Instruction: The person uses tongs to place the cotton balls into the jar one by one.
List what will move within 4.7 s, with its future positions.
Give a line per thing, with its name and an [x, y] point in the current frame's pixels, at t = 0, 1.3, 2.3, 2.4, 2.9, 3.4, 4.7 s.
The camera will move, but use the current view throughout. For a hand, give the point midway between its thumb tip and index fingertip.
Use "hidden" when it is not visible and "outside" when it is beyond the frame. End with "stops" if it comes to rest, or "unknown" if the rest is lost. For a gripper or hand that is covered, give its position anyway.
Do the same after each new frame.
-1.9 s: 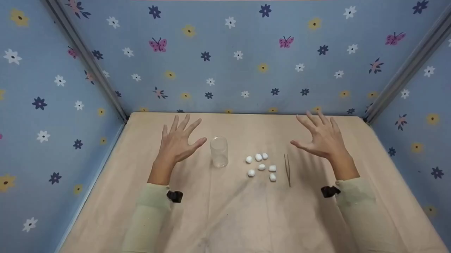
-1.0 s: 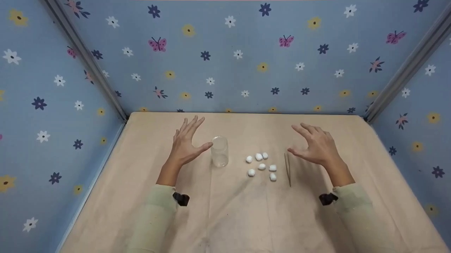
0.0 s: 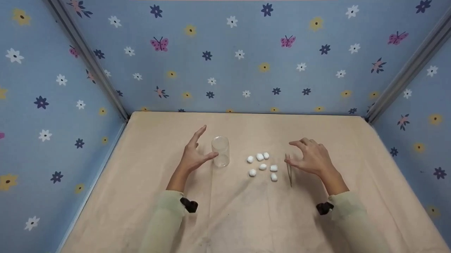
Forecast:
left hand: [207, 136] [214, 144] [215, 145] stops
right hand: [283, 148] [284, 162] stops

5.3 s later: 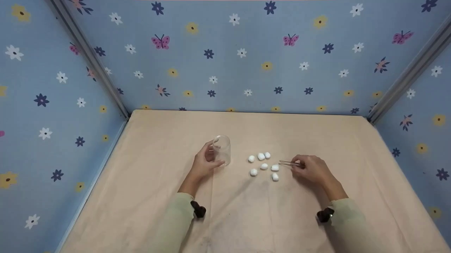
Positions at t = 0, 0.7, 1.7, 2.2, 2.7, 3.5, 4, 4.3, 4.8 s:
metal tweezers: [292, 164] [290, 162] [279, 165] [277, 166] [276, 167] [278, 163] [277, 159] [277, 156] [272, 150]
white cotton ball: [264, 167] [264, 167] [264, 167] [263, 166] [263, 166] [264, 162] [262, 158] [261, 154] [257, 149]
right hand: [287, 162] [286, 161] [276, 163] [274, 165] [273, 164] [274, 162] [274, 156] [272, 153] [268, 148]

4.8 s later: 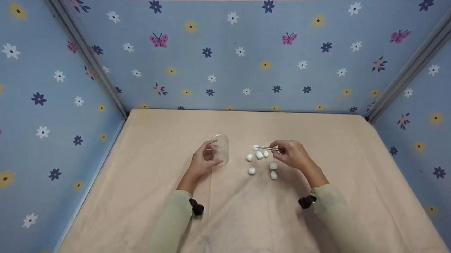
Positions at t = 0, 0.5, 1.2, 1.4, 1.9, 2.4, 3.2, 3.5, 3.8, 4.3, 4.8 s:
metal tweezers: [270, 148] [264, 144] [253, 139] [250, 137] [243, 137] [238, 137] [238, 138] [239, 137] [244, 137] [252, 138] [259, 141]
white cotton ball: [256, 148] [249, 143] [237, 137] [234, 136] [227, 135] [223, 136] [221, 160] stops
right hand: [266, 147] [260, 142] [249, 137] [245, 135] [239, 134] [235, 135] [234, 135] [236, 135] [241, 135] [249, 136] [254, 139]

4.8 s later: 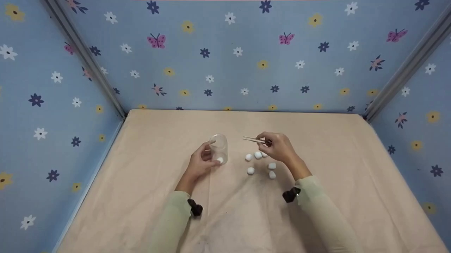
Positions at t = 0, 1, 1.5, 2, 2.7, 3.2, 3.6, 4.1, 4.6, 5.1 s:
metal tweezers: [257, 141] [261, 146] [261, 150] [261, 154] [261, 157] [262, 158] [262, 157] [262, 153] [262, 149] [262, 144]
white cotton ball: [248, 157] [248, 157] [248, 157] [248, 157] [248, 157] [249, 157] [249, 158] [249, 152] [249, 148] [248, 143]
right hand: [253, 138] [258, 145] [257, 148] [258, 152] [256, 156] [256, 155] [256, 155] [258, 151] [258, 147] [259, 142]

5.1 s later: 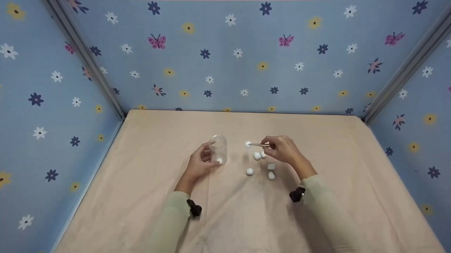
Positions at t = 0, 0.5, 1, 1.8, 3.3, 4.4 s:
metal tweezers: [261, 145] [261, 142] [257, 138] [248, 136] [234, 137] [238, 137]
white cotton ball: [248, 144] [247, 141] [243, 137] [233, 135] [219, 136] [220, 153]
right hand: [258, 143] [257, 140] [254, 137] [245, 135] [231, 135] [235, 135]

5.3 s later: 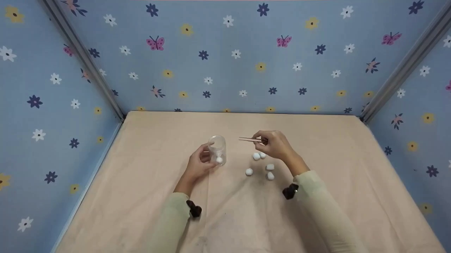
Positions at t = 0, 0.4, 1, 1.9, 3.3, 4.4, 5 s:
metal tweezers: [252, 140] [260, 139] [266, 141] [266, 150] [268, 157] stops
right hand: [249, 138] [256, 138] [261, 139] [263, 148] [262, 156] [262, 156] [264, 153]

